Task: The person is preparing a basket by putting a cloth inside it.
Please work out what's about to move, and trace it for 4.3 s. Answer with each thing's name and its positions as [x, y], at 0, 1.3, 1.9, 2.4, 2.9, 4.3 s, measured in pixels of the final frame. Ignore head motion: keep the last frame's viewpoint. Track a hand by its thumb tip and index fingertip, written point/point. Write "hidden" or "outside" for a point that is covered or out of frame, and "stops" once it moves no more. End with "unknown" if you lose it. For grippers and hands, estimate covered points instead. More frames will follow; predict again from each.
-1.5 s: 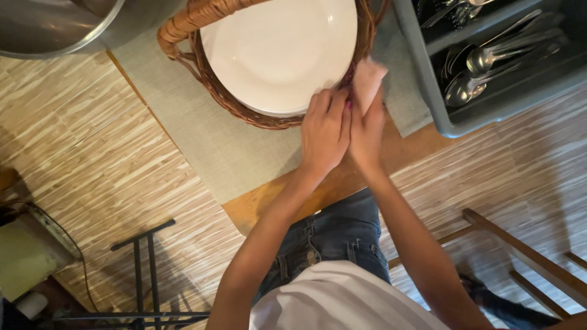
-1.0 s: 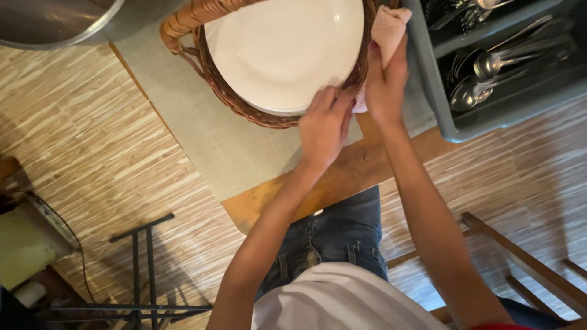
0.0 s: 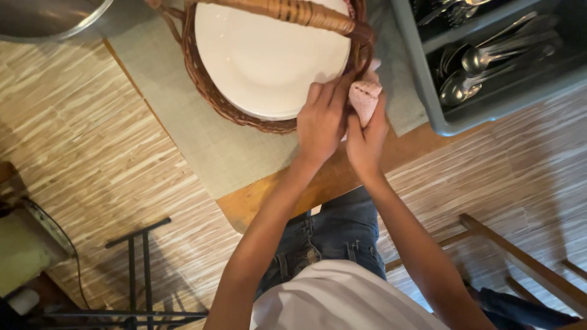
wicker basket with white plates and red checkered trim: [273, 48] [283, 50] [256, 50] [264, 51] [268, 68] [268, 68]
pink cleaning cloth: [365, 99] [374, 90] [359, 76] [324, 86] hidden [359, 109]
left hand: [342, 106]/[347, 72] [337, 123]/[337, 112] [360, 125]/[374, 102] [367, 109]/[361, 82] [334, 143]/[326, 124] [342, 103]/[345, 84]
right hand: [355, 114]/[364, 85] [368, 99]/[373, 72] [368, 103]/[371, 63] [344, 97]/[342, 73] [320, 144]/[314, 121] [346, 125]/[353, 90]

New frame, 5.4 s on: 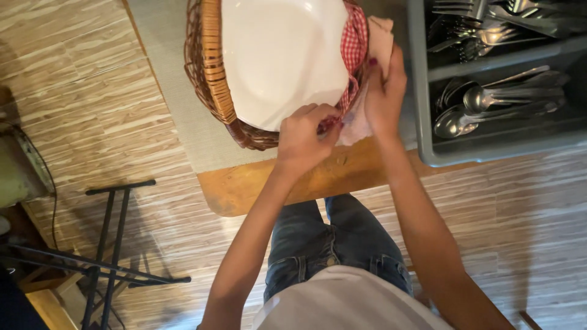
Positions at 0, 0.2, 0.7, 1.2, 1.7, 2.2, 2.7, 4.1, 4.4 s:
wicker basket with white plates and red checkered trim: [280, 57] [277, 59] [267, 68] [261, 76] [263, 88] [277, 90] stops
pink cleaning cloth: [371, 78] [372, 65] [369, 55] [352, 139] [361, 99] [427, 150] [562, 139] outside outside
left hand: [334, 124]/[337, 112] [345, 114]/[345, 98] [353, 105]/[349, 82] [347, 100]/[336, 82] [347, 109]/[349, 81] [414, 165]/[402, 116] [547, 158]/[526, 122] outside outside
right hand: [376, 65]/[382, 38] [374, 73]/[379, 53] [374, 63]/[380, 38] [358, 122]/[358, 106] [366, 88]/[362, 72] [440, 145]/[454, 110] [562, 160]/outside outside outside

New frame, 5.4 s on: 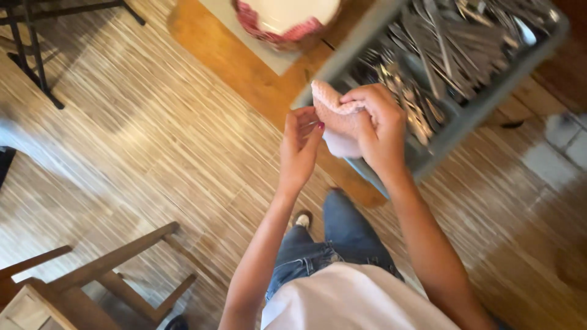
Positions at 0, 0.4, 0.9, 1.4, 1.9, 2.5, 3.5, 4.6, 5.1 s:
wicker basket with white plates and red checkered trim: [286, 16] [286, 16] outside outside outside outside outside [476, 27] [484, 40]
pink cleaning cloth: [338, 119] [327, 124] [308, 106] [304, 105] [306, 108] [348, 130] [479, 171] [447, 123] [426, 125]
left hand: [321, 125]/[314, 108] [295, 82]/[289, 85] [294, 62]/[295, 68] [292, 68]/[286, 56] [298, 53]/[296, 34] [348, 80]/[355, 68] [483, 130]/[483, 119] [437, 87]/[438, 79] [426, 86]/[426, 77]
right hand: [366, 111]/[350, 99] [307, 61]/[314, 67] [322, 58]/[324, 66] [326, 73]/[328, 73] [337, 77]/[351, 72] [385, 100]/[403, 95] [521, 150]/[531, 145] [469, 92]/[473, 83] [454, 100]/[464, 89]

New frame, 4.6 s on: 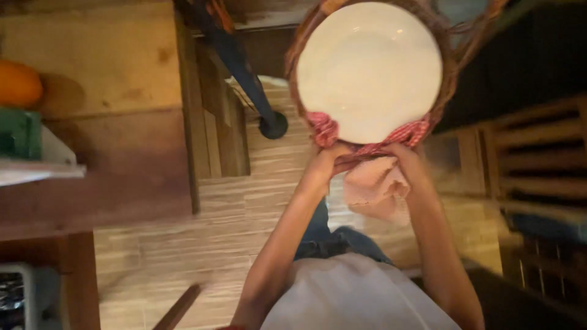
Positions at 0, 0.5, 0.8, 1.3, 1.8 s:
wicker basket with white plates and red checkered trim: [369, 73] [384, 87] [394, 83] outside [240, 79]
pink cleaning cloth: [376, 187] [348, 199] [340, 189] [291, 126] [319, 162]
left hand: [348, 149]/[348, 136] [333, 152]/[331, 138] [332, 144]/[339, 132] [244, 102]/[235, 86] [275, 151]/[262, 142]
right hand: [391, 145]/[394, 131] [374, 164]/[383, 146] [364, 163]/[359, 157] [287, 83]/[284, 78] [305, 126]/[298, 111]

